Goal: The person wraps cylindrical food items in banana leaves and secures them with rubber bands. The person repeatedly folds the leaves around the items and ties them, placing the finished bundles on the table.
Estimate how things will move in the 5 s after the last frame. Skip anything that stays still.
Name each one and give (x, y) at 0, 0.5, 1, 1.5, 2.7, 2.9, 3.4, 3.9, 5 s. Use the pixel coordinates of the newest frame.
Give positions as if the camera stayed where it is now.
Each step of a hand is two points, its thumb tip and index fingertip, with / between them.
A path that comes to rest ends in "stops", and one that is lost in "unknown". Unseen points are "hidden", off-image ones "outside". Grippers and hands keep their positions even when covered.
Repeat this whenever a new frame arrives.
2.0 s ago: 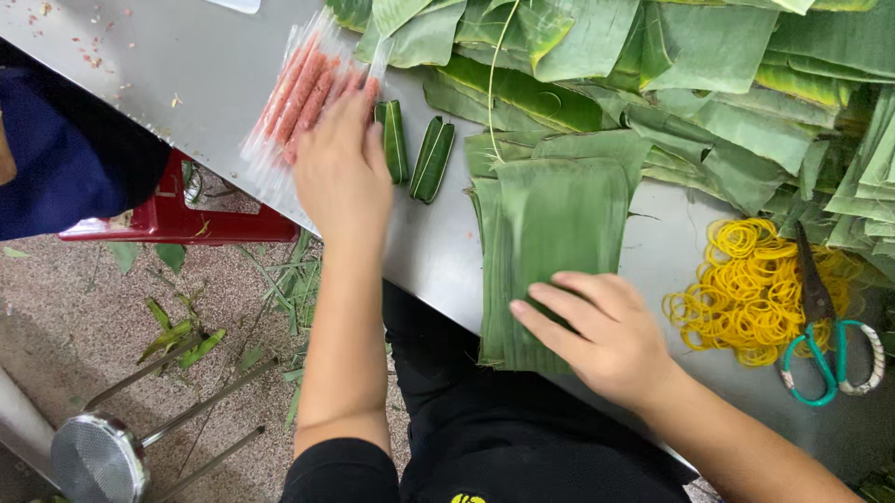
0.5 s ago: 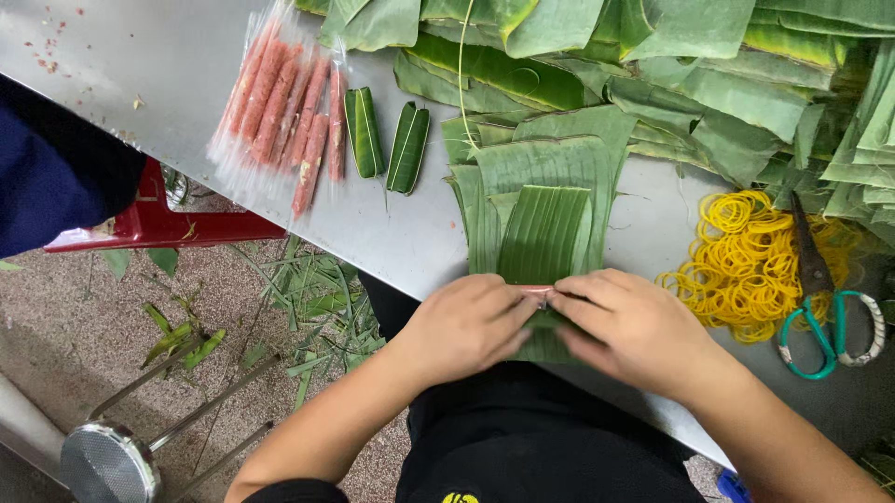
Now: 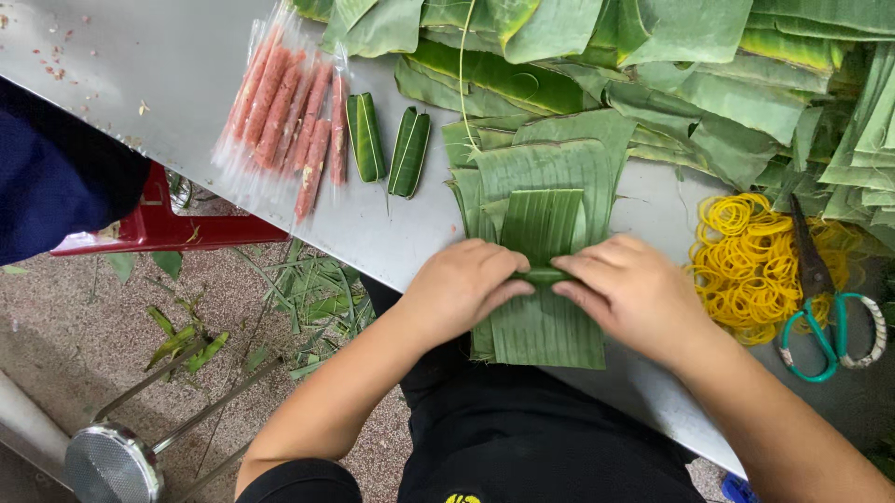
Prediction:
banana leaf wrapper: (540, 258) (538, 268) (547, 266) (551, 255) (537, 196) (538, 180) (521, 261) (560, 292) (584, 328)
pale ribbed banana leaf sheet: (548, 245) (548, 245) (545, 209) (550, 188) hidden hidden hidden hidden hidden
left hand: (525, 293)/(521, 266) (533, 373)/(537, 346) (538, 271)/(531, 259) (535, 270)/(531, 248) (533, 222)/(528, 177) (526, 208)/(524, 161) (536, 277)/(536, 249) (545, 351)/(543, 240) (565, 383)/(575, 271)
right hand: (559, 292)/(554, 263) (566, 301)/(551, 269) (564, 290)/(567, 258) (563, 275)/(563, 246) (564, 227)/(552, 188) (556, 210)/(555, 164) (548, 309)/(547, 241) (562, 345)/(560, 263) (607, 302)/(593, 268)

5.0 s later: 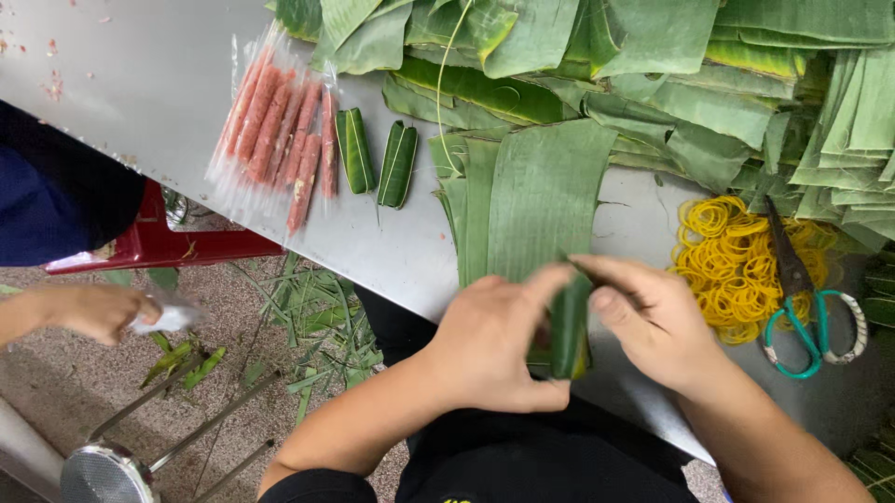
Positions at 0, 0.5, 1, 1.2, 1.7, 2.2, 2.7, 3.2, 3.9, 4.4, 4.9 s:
banana leaf wrapper: (569, 324) (580, 332) (575, 323) (582, 319) (544, 296) (501, 290) (532, 321) (539, 328) (366, 145) (358, 146) (358, 146)
banana leaf wrapper: hidden hidden hidden hidden hidden hidden hidden hidden hidden (493, 142) (286, 169)
yellow rubber band: hidden hidden (713, 221) (698, 246) (571, 292) (526, 333) (588, 279) (572, 341) hidden hidden hidden
left hand: (553, 380)/(558, 269) (575, 377)/(579, 288) (577, 382)/(560, 256) (576, 389)/(564, 256) (552, 358)/(542, 237) (497, 333)/(534, 231) (564, 354)/(517, 271) (549, 400)/(557, 258) (367, 219)/(376, 153) (424, 161)/(453, 134) (322, 155)/(356, 139)
right hand: (591, 298)/(576, 266) (595, 305)/(574, 291) (713, 226)/(724, 223) (695, 258)/(700, 249) (588, 333)/(583, 334) (550, 380)/(552, 355) (577, 310)/(550, 250) (577, 297)/(546, 269) outside (579, 225)/(571, 217) (672, 248)/(661, 256)

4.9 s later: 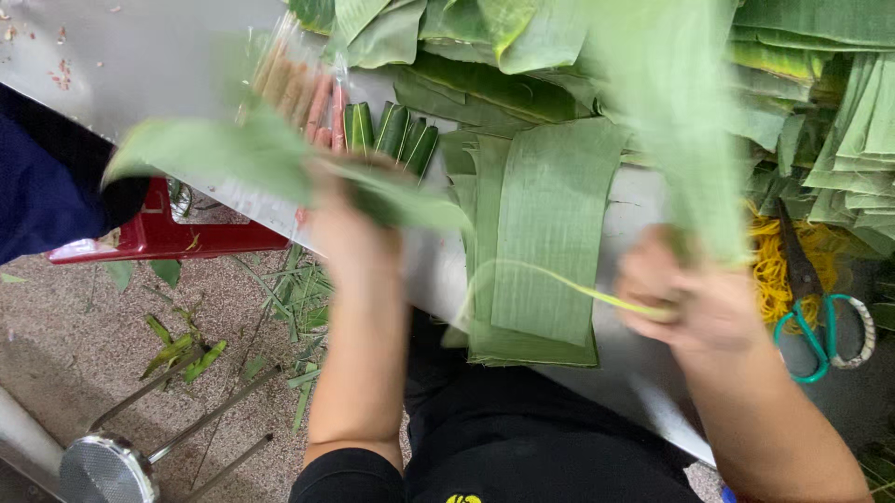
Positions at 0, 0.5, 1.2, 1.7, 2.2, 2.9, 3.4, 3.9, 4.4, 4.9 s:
pink sausage in plastic sleeve: (338, 123) (338, 123) (338, 123) (338, 123) (338, 123) (334, 142) (524, 269) (553, 271) hidden hidden
banana leaf wrapper: (301, 168) (404, 203) (429, 181) (520, 336) (539, 336) (550, 248) (546, 245) (556, 249) (556, 237) (554, 235)
thin leaf rib strip: (559, 279) (528, 307) (164, 453) hidden hidden hidden hidden hidden hidden hidden
left hand: (336, 155)/(369, 139) (393, 214)/(421, 192) (459, 260)/(458, 229) (521, 276)/(540, 268) (533, 339)/(522, 319) (342, 167)/(316, 122) (488, 258)/(511, 267) (521, 290)/(519, 271) (542, 267)/(544, 247) (531, 262)/(539, 238)
right hand: (687, 257)/(675, 266) (560, 324)/(558, 338) (493, 324)/(515, 216) (546, 412)/(501, 359) (551, 295)/(573, 287) (525, 318)/(515, 274) (589, 281)/(584, 306) (571, 283)/(587, 285) (568, 279)/(570, 252) (569, 268)/(569, 244)

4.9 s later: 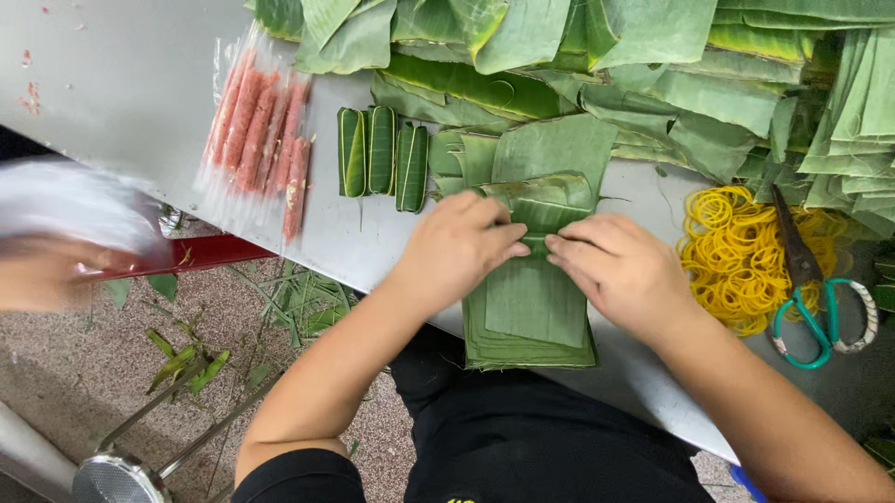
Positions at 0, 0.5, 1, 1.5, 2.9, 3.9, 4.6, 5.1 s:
banana leaf wrapper: (538, 231) (533, 251) (536, 244) (539, 244) (510, 268) (557, 346) (550, 321) (587, 353)
pale ribbed banana leaf sheet: (538, 279) (538, 279) (548, 180) (546, 178) hidden hidden hidden hidden
left hand: (516, 259)/(523, 235) (503, 326)/(526, 296) (530, 241)/(520, 226) (522, 261)/(516, 240) (537, 280)/(527, 230) (556, 360)/(579, 285) (543, 385)/(537, 262) (568, 410)/(579, 281)
right hand: (555, 263)/(553, 239) (564, 298)/(555, 259) (548, 282)/(546, 245) (552, 267)/(555, 243) (550, 284)/(546, 232) (546, 361)/(540, 328) (578, 301)/(566, 261) (593, 296)/(566, 294)

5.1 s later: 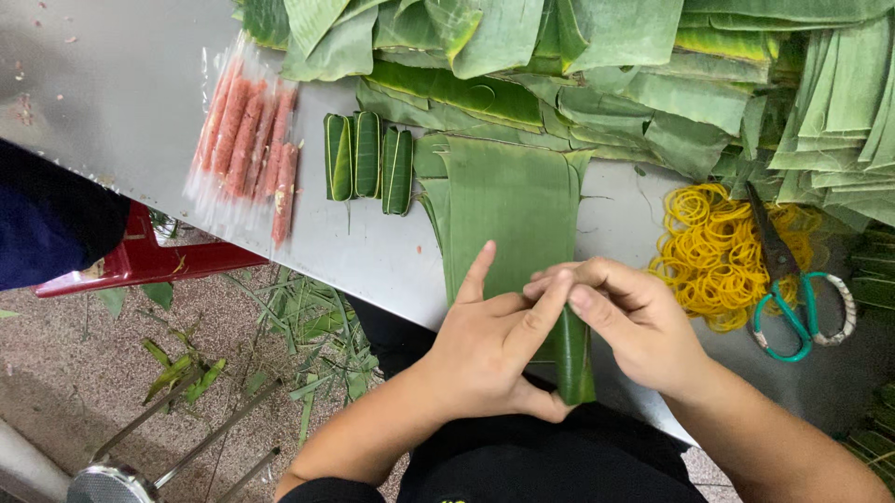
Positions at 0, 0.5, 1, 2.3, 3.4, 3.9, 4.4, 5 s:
banana leaf wrapper: (572, 349) (561, 335) (566, 333) (516, 264) (531, 312) (409, 234) (343, 174) (343, 174)
banana leaf wrapper: hidden hidden hidden hidden hidden hidden (390, 40) (405, 116)
yellow rubber band: hidden (699, 222) (657, 242) (510, 263) (551, 330) (410, 234) hidden hidden
left hand: (556, 407)/(562, 279) (555, 398)/(554, 277) (561, 401)/(553, 273) (521, 325)/(513, 217) (541, 380)/(524, 244) (440, 288)/(387, 181) (347, 177)/(319, 115) (319, 139)/(319, 111)
right hand: (577, 293)/(551, 292) (695, 225)/(709, 219) (667, 252)/(670, 245) (534, 333)/(542, 321) (558, 303)/(525, 273) (559, 133)/(553, 123) outside (685, 53)/(703, 33)

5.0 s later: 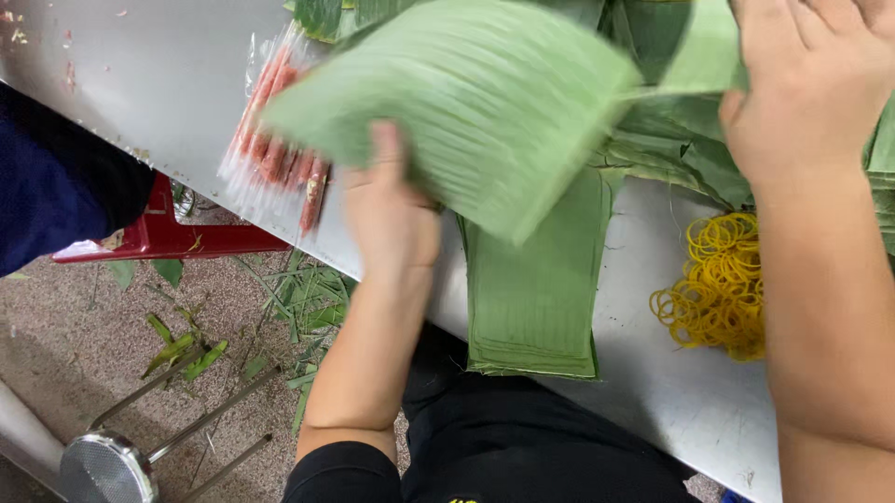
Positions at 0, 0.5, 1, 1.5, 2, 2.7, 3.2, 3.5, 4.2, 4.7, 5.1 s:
pink sausage in plastic sleeve: (316, 189) (316, 189) (316, 189) (316, 189) (316, 189) (316, 189) (340, 175) (456, 265) (555, 282) hidden hidden
banana leaf wrapper: (454, 112) (443, 207) (572, 223) (536, 232) (565, 346) (572, 296) (543, 247) (543, 246) (552, 252) (553, 236) (555, 237)
long pale banana leaf piece: (706, 53) (763, 10) (763, 10) (763, 10) (763, 10) hidden hidden hidden hidden hidden hidden
left hand: (373, 126)/(372, 99) (415, 236)/(412, 224) (507, 244)/(516, 239) (536, 277)/(557, 265) (522, 261)/(559, 272) (528, 312)/(521, 296) (345, 195)/(298, 150) (447, 265)/(446, 228) (521, 284)/(508, 279) (535, 280)/(544, 257) (540, 268)/(542, 246)
right hand: (740, 74)/(762, 55) (602, 191)/(594, 138) (620, 247)/(600, 261) (576, 281)/(600, 217) (555, 405)/(528, 360) (599, 305)/(591, 274) (528, 322)/(512, 288) (544, 298)/(530, 260) (575, 294)/(589, 293) (564, 283)/(563, 256) (569, 269)/(574, 246)

